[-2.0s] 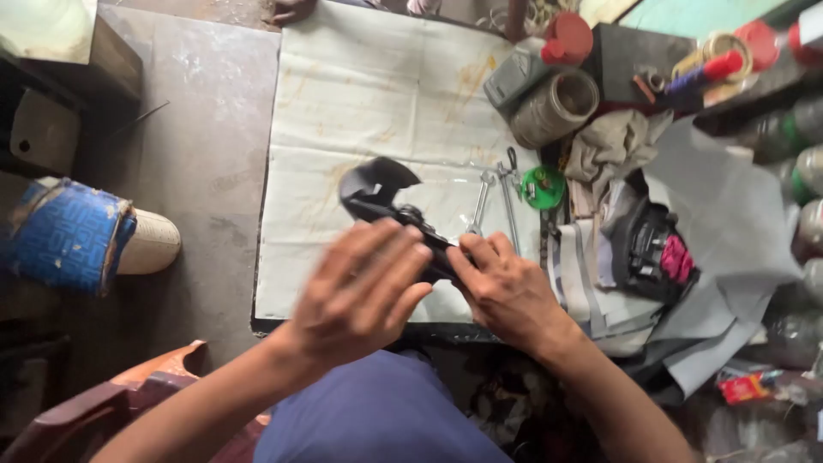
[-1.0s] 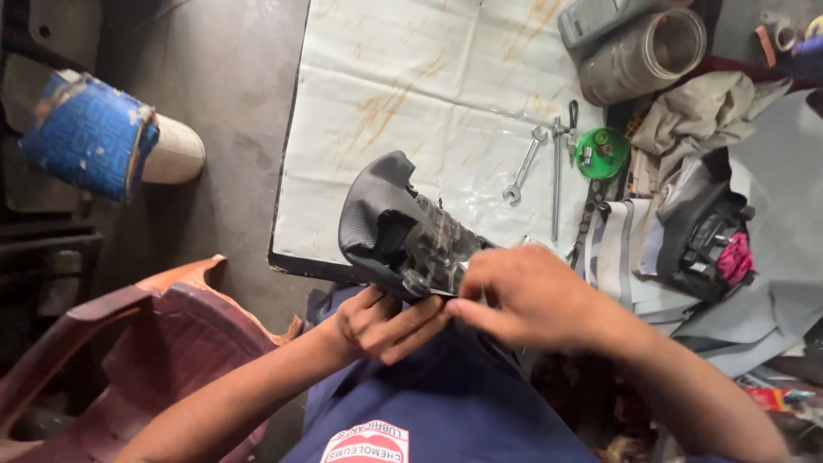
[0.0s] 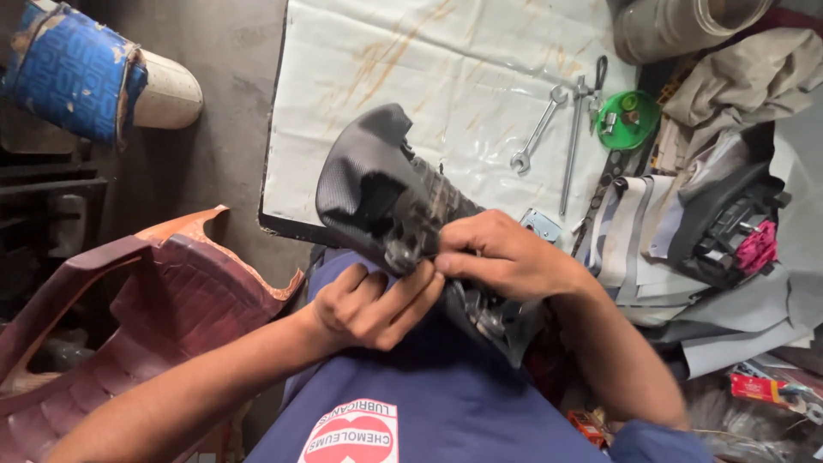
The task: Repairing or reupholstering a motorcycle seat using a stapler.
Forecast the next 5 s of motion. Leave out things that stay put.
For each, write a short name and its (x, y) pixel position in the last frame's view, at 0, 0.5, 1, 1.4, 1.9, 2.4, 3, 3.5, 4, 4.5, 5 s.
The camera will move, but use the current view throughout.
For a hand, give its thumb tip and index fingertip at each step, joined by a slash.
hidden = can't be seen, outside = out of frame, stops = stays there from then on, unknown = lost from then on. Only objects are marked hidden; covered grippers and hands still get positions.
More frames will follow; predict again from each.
black motorcycle seat with cover: (418, 221) (409, 229) (451, 272) (426, 210) (425, 153) (416, 141) (427, 152) (426, 151) (423, 150) (423, 152) (419, 139)
silver staple gun with red handle: (541, 229) (541, 229) (541, 229) (541, 229) (541, 229) (542, 235) (529, 254) (444, 297) (440, 261) stops
left hand: (415, 280)/(429, 267) (405, 294)/(410, 270) (429, 370)/(436, 330) (413, 341)/(412, 291) (411, 269)/(425, 242) (416, 256)/(419, 230) (418, 241)/(423, 233) (425, 238)/(421, 235) (421, 239)/(424, 233) (422, 237)/(424, 234) (418, 230)/(418, 225)
right hand: (441, 265)/(459, 267) (535, 207)/(496, 200) (538, 216)/(506, 210) (510, 202)/(485, 148) (494, 196)/(500, 173) (496, 236)/(532, 246) (517, 250)/(547, 256) (425, 314)/(426, 300) (424, 276)/(430, 265) (427, 271)/(434, 263) (427, 263)/(435, 256)

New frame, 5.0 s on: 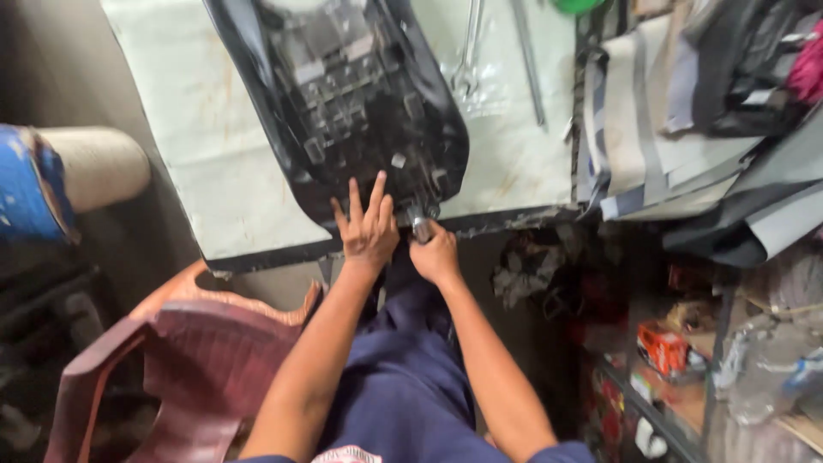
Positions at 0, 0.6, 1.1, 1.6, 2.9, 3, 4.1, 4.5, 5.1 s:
black motorcycle seat with cover: (347, 103) (360, 104) (368, 105) (351, 105) (354, 174) (379, 230) (388, 200) (397, 195) (386, 191)
silver staple gun with red handle: (420, 225) (412, 223) (419, 219) (416, 228) (544, 195) stops
left hand: (386, 204)/(385, 199) (391, 205)/(372, 173) (388, 235)/(380, 186) (404, 250)/(386, 190) (392, 285)/(410, 214) (395, 335)/(421, 254) (450, 117)/(435, 81) (450, 96)/(445, 66) (433, 102)/(427, 70)
right hand: (413, 234)/(420, 223) (419, 245)/(415, 222) (418, 239)/(419, 219) (416, 250)/(418, 229) (443, 277)/(445, 274) (451, 336)/(464, 327) (450, 156)/(483, 138) (389, 297)/(405, 249) (441, 88)/(447, 63)

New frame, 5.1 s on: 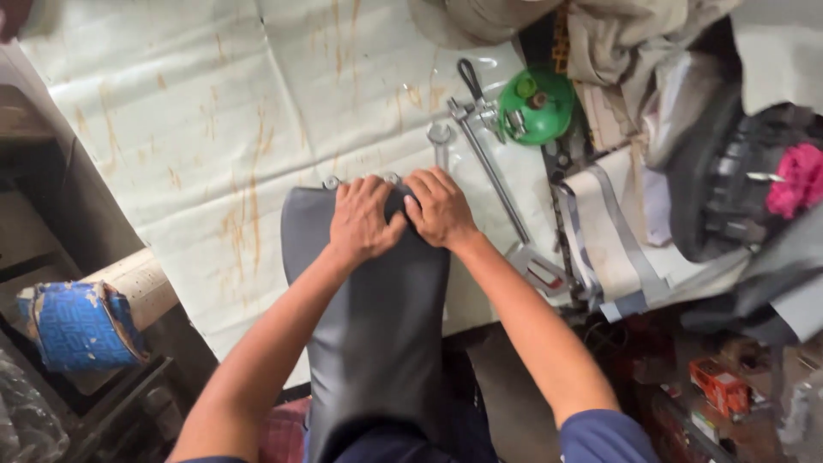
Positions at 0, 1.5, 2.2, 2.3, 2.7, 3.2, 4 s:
black motorcycle seat with cover: (373, 302) (365, 351) (290, 266) (309, 245) (313, 233) (324, 225) (322, 228)
silver staple gun with red handle: (540, 271) (540, 271) (540, 271) (540, 271) (540, 271) (540, 271) (470, 310)
left hand: (401, 211)/(391, 182) (393, 255)/(378, 208) (368, 343)/(366, 344) (382, 334)/(379, 327) (394, 318)/(355, 280) (396, 305)/(372, 265) (382, 300)/(367, 276)
right hand: (407, 196)/(407, 172) (389, 201)/(376, 215) (389, 345)/(379, 340) (399, 332)/(389, 326) (406, 318)/(397, 312) (425, 312)/(403, 297) (480, 310)/(483, 288)

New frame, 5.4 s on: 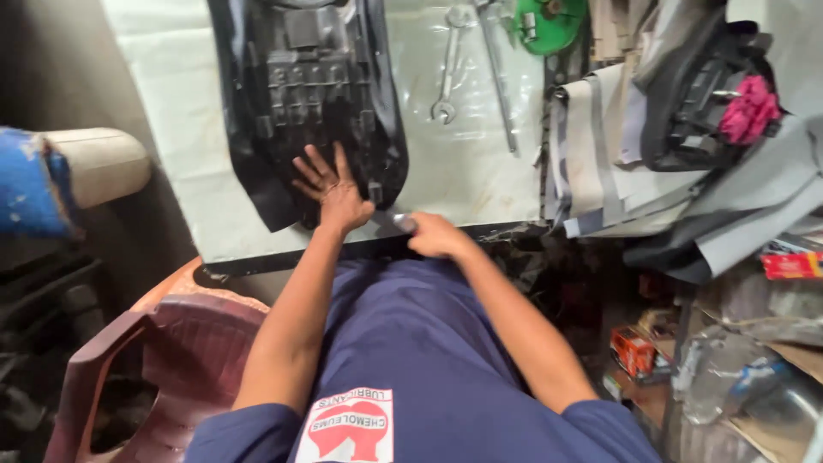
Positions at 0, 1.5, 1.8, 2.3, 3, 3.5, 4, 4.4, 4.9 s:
black motorcycle seat with cover: (311, 103) (379, 184) (362, 183) (368, 199) (350, 182) (357, 182) (364, 193) (271, 181) (293, 135)
silver staple gun with red handle: (396, 224) (502, 144) stops
left hand: (370, 202)/(329, 143) (318, 89)/(296, 105) (317, 115)/(293, 77) (323, 106)/(319, 67) (325, 93)/(322, 96) (317, 83)/(317, 98) (314, 100)/(318, 104) (282, 147)/(277, 68) (380, 243)/(387, 201)
right hand: (414, 241)/(406, 226) (434, 120)/(452, 124) (346, 303)/(351, 267) (321, 159)/(332, 111) (319, 101)/(327, 78) (307, 85)/(316, 71) (302, 80)/(326, 96) (271, 31)/(305, 63) (438, 210)/(423, 199)

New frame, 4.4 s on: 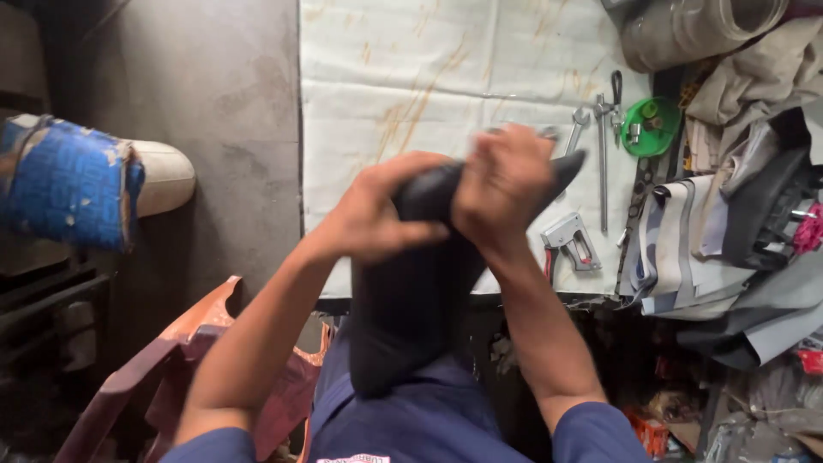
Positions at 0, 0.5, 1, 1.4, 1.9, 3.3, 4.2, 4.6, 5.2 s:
black motorcycle seat with cover: (424, 264) (433, 212) (423, 224) (386, 217) (382, 210) (373, 208) (365, 210) (364, 214) (381, 222)
silver staple gun with red handle: (568, 244) (568, 244) (568, 244) (568, 244) (568, 244) (465, 304) (459, 297) stops
left hand: (442, 235)/(452, 164) (509, 337)/(525, 301) (501, 299)/(501, 290) (472, 298)/(483, 295) (450, 278)/(454, 273) (450, 276)/(462, 249) (451, 273)/(461, 250) (444, 278)/(455, 255) (448, 297)/(446, 241)
right hand: (469, 142)/(475, 163) (540, 299)/(522, 281) (517, 287)/(495, 290) (473, 285)/(460, 277) (458, 284)/(460, 273) (470, 329)/(465, 301) (464, 313)/(465, 300) stops

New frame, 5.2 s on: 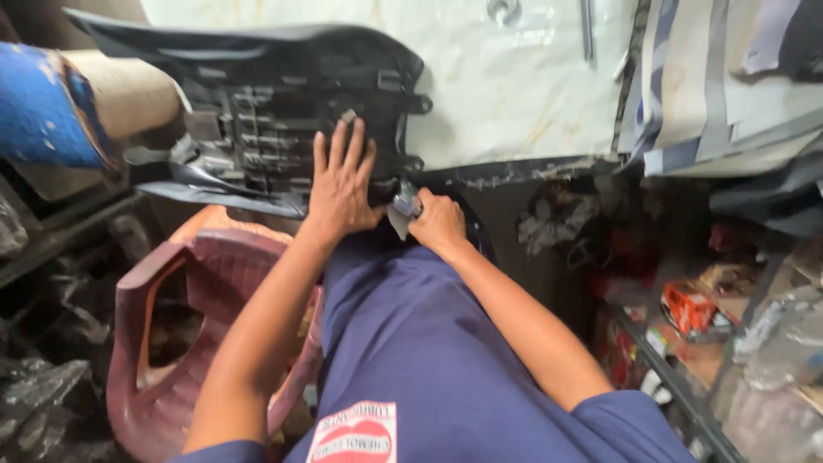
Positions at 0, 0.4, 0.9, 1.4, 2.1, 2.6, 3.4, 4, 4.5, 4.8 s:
black motorcycle seat with cover: (276, 122) (271, 109) (293, 110) (312, 105) (297, 124) (305, 128) (306, 120) (307, 124) (305, 123) (290, 117)
silver staple gun with red handle: (408, 202) (429, 205) (426, 217) (431, 221) (428, 214) (421, 238) (413, 243) (405, 245) (387, 237) (379, 246)
left hand: (388, 202)/(370, 133) (373, 193)/(367, 169) (366, 192)/(371, 181) (377, 189)/(373, 190) (368, 203)/(379, 184) (376, 209)/(383, 197) (371, 203)/(376, 196) (389, 181)/(405, 171) (394, 173)/(402, 165) (356, 154)/(362, 115)
right hand: (420, 216)/(419, 202) (442, 241)/(437, 219) (435, 239)/(435, 237) (416, 226)/(420, 235) (423, 222)/(434, 208) (418, 264)/(415, 259) (413, 261)/(406, 257) (402, 260)/(394, 249) (382, 244)/(389, 252) (386, 263)/(371, 251)

